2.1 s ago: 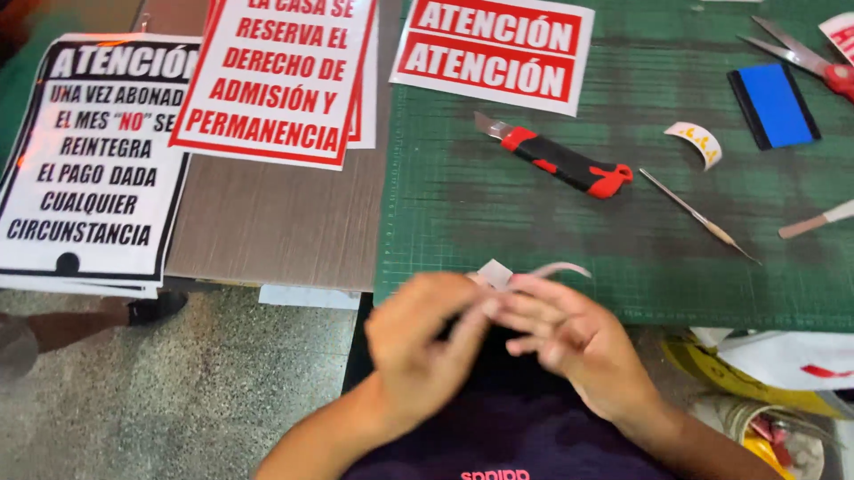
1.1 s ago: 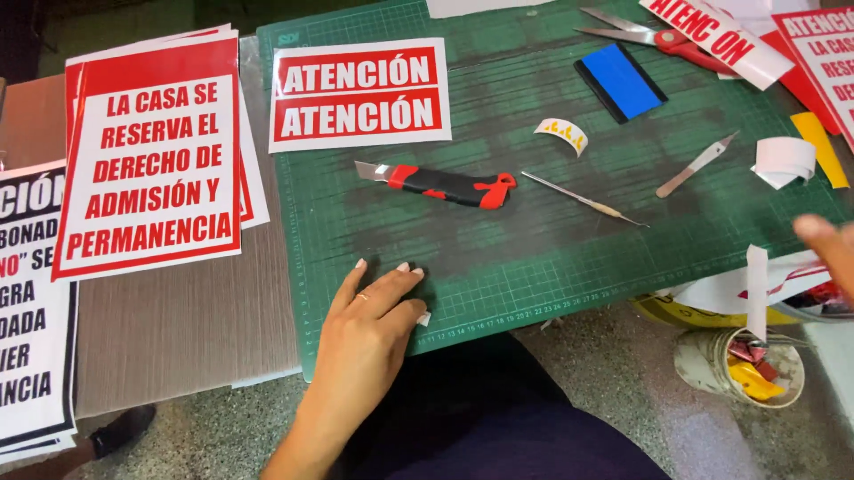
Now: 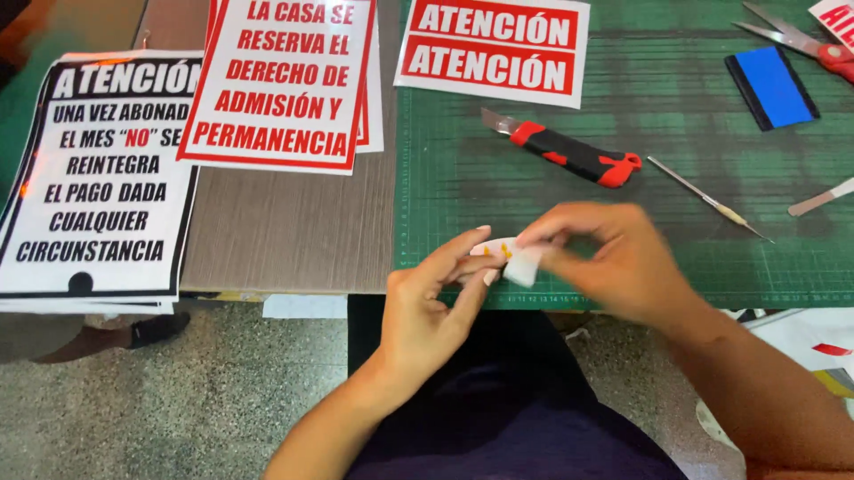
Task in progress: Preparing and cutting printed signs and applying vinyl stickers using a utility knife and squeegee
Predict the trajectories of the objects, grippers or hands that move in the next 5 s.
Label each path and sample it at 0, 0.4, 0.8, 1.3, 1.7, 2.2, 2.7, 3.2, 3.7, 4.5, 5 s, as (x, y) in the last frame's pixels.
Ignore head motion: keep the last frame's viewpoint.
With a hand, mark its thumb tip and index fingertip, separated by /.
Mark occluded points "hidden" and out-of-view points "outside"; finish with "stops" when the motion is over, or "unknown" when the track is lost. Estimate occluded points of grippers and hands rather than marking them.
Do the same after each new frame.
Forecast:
blue squeegee with black felt edge: (771, 88) (771, 88) (771, 88) (771, 88) (771, 88) (768, 89) (689, 165) (567, 282) (585, 277) (568, 248) (581, 248)
small square of transfer tape: (523, 265) (546, 251) (523, 257) (517, 255) stops
left hand: (486, 272)/(487, 228) (506, 284)/(505, 266) (503, 295)/(503, 267) (516, 326)/(515, 270) (513, 331)/(514, 264) (508, 327)/(517, 263) (495, 312)/(507, 259) (496, 301)/(505, 265) (490, 281)/(505, 253) (489, 286)/(513, 264) (495, 284)/(508, 263)
right hand: (531, 259)/(519, 237) (546, 248)/(525, 209) (520, 256)/(510, 241) (516, 254)/(511, 242) (518, 255)/(513, 224) (752, 61)/(793, 60) unknown

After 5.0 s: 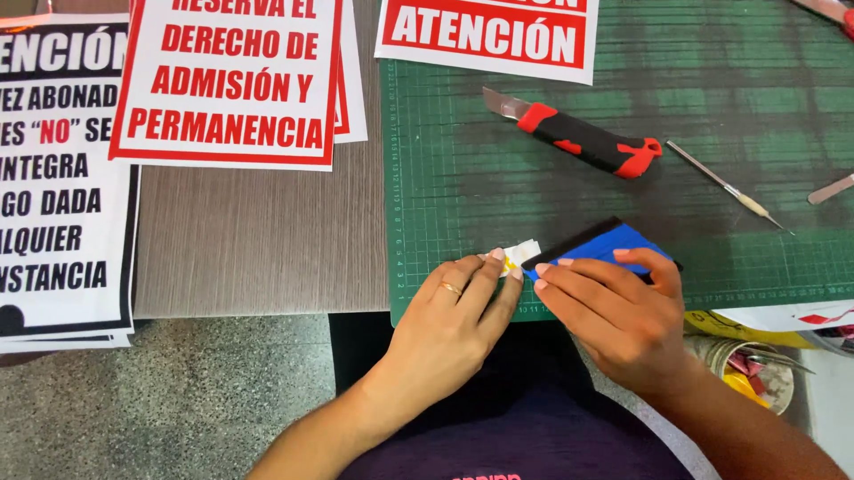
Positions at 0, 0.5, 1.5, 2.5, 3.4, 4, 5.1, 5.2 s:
blue squeegee with black felt edge: (600, 257) (605, 259) (597, 243) (605, 250) (801, 81) (815, 100) stops
left hand: (499, 295)/(515, 271) (510, 300)/(515, 270) (524, 316)/(514, 268) (517, 315)/(517, 269) (511, 279)/(518, 260) (507, 275)/(514, 246) (497, 268)/(503, 258) (495, 267)/(504, 257)
right hand: (558, 295)/(538, 287) (569, 296)/(538, 290) (545, 280)/(530, 274) (549, 287)/(532, 279) (788, 112)/(782, 87) (682, 158)/(683, 123) (542, 260)/(517, 266) (547, 258)/(518, 263)

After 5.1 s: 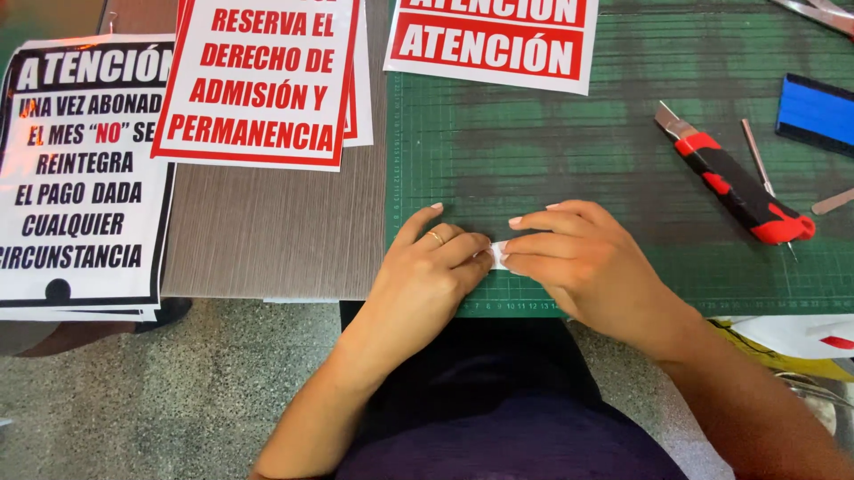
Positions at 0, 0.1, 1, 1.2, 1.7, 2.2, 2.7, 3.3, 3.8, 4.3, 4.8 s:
white strip with yellow stickers: (498, 255) (499, 254) (500, 249) (499, 250) (501, 247) (498, 244) (499, 243) (501, 241) (502, 240) (501, 240) (468, 222)
left hand: (484, 265)/(491, 257) (482, 264)/(492, 256) (485, 256)/(491, 261) (487, 255)/(486, 263) (486, 257)/(493, 248) (486, 255)/(492, 252) (488, 247)/(486, 248) (486, 246)/(485, 252) (481, 245)/(485, 248) (480, 243)/(484, 246) (456, 225)/(466, 221)
right hand: (529, 260)/(505, 265) (535, 259)/(506, 262) (520, 255)/(511, 255) (519, 253)/(512, 255) (518, 249)/(512, 254) (516, 242)/(517, 250) (526, 237)/(516, 246) (510, 298)/(511, 266) stops

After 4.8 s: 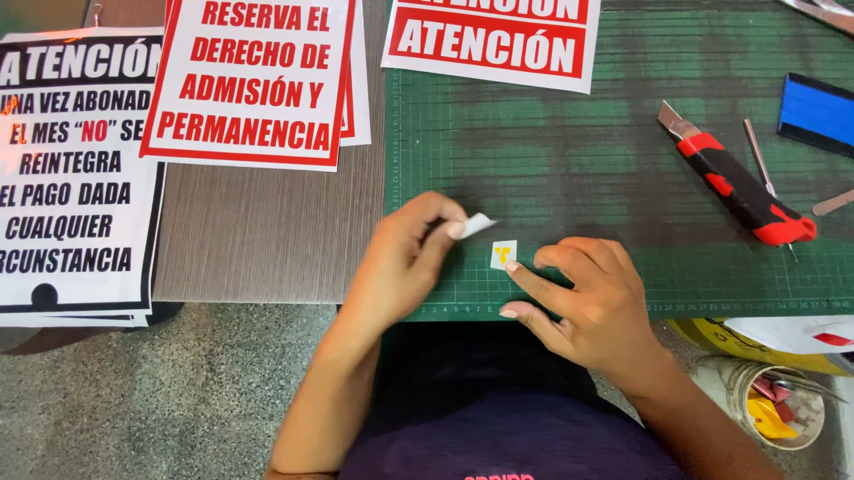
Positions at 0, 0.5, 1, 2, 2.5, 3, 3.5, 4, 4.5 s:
white strip with yellow stickers: (470, 227) (375, 219) (347, 217) stops
small square of transfer tape: (503, 255) (515, 295) (527, 307) (543, 301) (535, 303) (653, 222) outside (571, 278) (549, 288)
black and white ATENCIÓN sign: (73, 169) (73, 169) (73, 169) (57, 188) (184, 153) (372, 100) (547, 165) stops
left hand: (456, 227)/(466, 223) (366, 210)/(377, 205) (175, 296)/(183, 210) (50, 331)/(37, 323) unknown
right hand: (509, 304)/(512, 270) (523, 315)/(527, 314) (533, 316)/(541, 319) (550, 312)/(561, 312) (541, 310)/(552, 312) (630, 257)/(669, 251) (730, 194)/outside (578, 263)/(584, 268) (561, 277)/(549, 278)

